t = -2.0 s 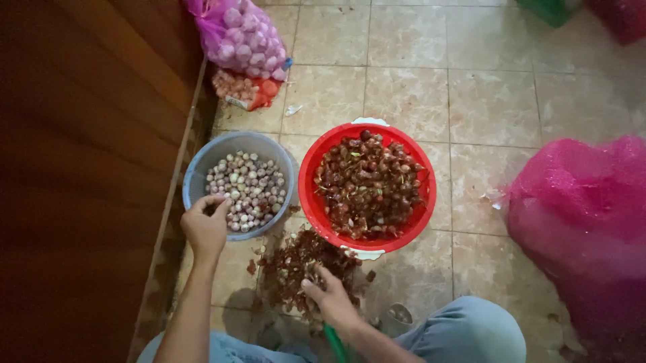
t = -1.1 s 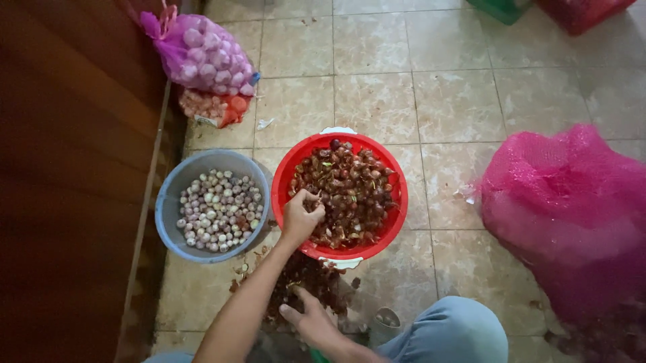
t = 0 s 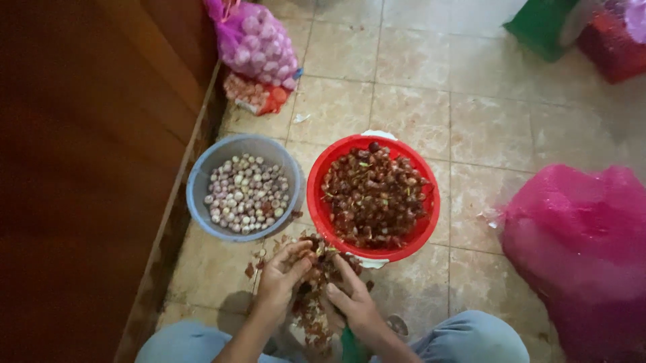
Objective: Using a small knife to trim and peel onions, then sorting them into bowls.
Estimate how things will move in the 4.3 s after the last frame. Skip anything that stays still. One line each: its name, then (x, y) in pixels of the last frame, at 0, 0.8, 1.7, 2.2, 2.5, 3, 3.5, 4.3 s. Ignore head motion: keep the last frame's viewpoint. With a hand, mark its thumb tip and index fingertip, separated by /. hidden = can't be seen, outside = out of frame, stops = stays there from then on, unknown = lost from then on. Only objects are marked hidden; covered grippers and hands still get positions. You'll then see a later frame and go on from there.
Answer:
left hand: (307, 261)/(308, 244) (305, 274)/(297, 259) (311, 276)/(308, 259) (315, 283)/(316, 267) (295, 265)/(305, 247) (309, 278)/(306, 257) (294, 265)/(302, 246) (308, 275)/(305, 259)
right hand: (331, 291)/(334, 255) (322, 295)/(313, 275) (325, 293)/(320, 270) (331, 276)/(329, 273) (335, 276)/(330, 251) (323, 297)/(316, 269) (331, 281)/(326, 255) (323, 295)/(317, 264)

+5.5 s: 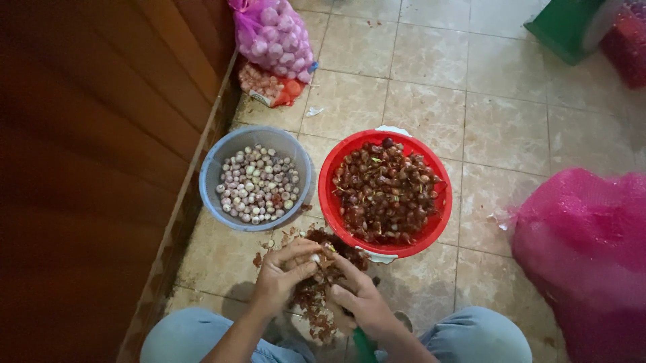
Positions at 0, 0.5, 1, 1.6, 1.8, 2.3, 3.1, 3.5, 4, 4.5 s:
small knife with green handle: (360, 336) (360, 335) (361, 332) (361, 333) (360, 330) (359, 331) (353, 337) (351, 328) (361, 314) (361, 326)
small onion: hidden hidden hidden hidden hidden hidden hidden (361, 187) (329, 228) (322, 254)
left hand: (314, 268)/(321, 251) (312, 266)/(319, 247) (312, 267)/(316, 246) (313, 265)/(316, 249) (308, 259)/(318, 243) (313, 263)/(316, 246) (358, 202)/(357, 204) (364, 190)/(366, 185) (327, 222)/(331, 220) (318, 263)/(319, 245)
right hand: (333, 289)/(325, 254) (335, 286)/(327, 255) (342, 277)/(331, 255) (343, 275)/(328, 253) (347, 272)/(335, 249) (340, 273)/(329, 248) (321, 286)/(322, 267) (330, 279)/(330, 260) (359, 259)/(359, 236) (338, 281)/(329, 248)

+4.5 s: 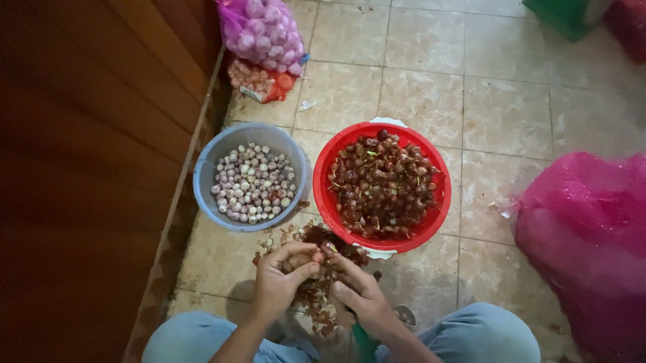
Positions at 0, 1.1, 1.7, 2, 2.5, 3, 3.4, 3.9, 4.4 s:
left hand: (315, 267)/(315, 248) (314, 272)/(313, 263) (314, 270)/(307, 249) (315, 272)/(314, 257) (314, 273)/(311, 258) (312, 268)/(306, 251) (316, 274)/(311, 264) (314, 271)/(312, 252) (312, 268)/(309, 251)
right hand: (335, 286)/(325, 251) (345, 279)/(335, 271) (345, 271)/(337, 243) (333, 292)/(320, 254) (331, 292)/(319, 256) (338, 284)/(328, 247) (331, 290)/(324, 261) (332, 293)/(325, 252) (336, 290)/(326, 256)

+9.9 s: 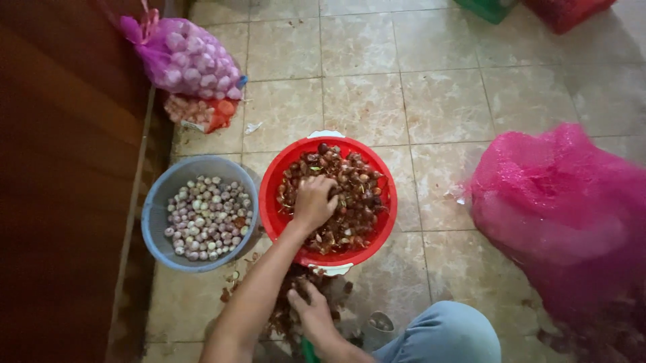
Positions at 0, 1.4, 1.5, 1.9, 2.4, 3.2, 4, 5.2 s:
small knife with green handle: (307, 347) outside outside outside outside outside outside outside
small onion: hidden (254, 307) (259, 307) (243, 286) (249, 294) stops
left hand: (334, 198)/(333, 188) (260, 318)/(252, 308) (261, 322)/(254, 308) (228, 290)/(238, 271) (254, 305)/(252, 282) (251, 309)/(249, 285) (248, 310)/(249, 287) (247, 311)/(243, 286)
right hand: (293, 293)/(294, 281) (274, 319)/(268, 296) (274, 314)/(264, 293) (280, 311)/(275, 279) (268, 326)/(259, 290) (265, 330)/(257, 288) (269, 319)/(258, 291) (276, 314)/(264, 294)

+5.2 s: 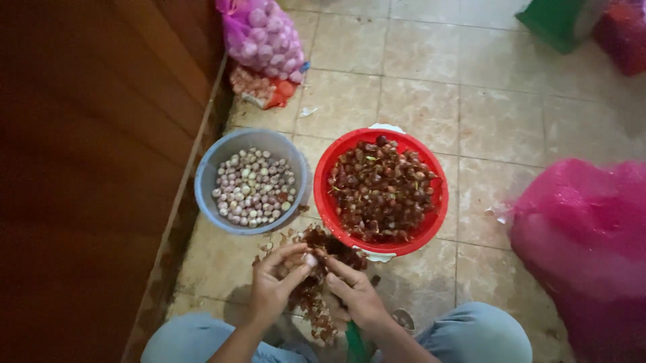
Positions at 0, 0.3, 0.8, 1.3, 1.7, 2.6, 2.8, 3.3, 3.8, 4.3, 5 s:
left hand: (306, 270)/(304, 248) (303, 265)/(305, 253) (302, 261)/(312, 251) (305, 265)/(311, 254) (306, 269)/(308, 252) (308, 276)/(313, 263) (302, 272)/(304, 241) (302, 272)/(303, 251) stops
right hand: (332, 279)/(321, 260) (329, 277)/(319, 252) (333, 275)/(326, 252) (323, 288)/(321, 249) (326, 288)/(325, 255) (334, 270)/(329, 258) (326, 291)/(317, 250) (326, 287)/(316, 252) (332, 280)/(319, 254) (327, 289)/(316, 257) (332, 285)/(320, 258)

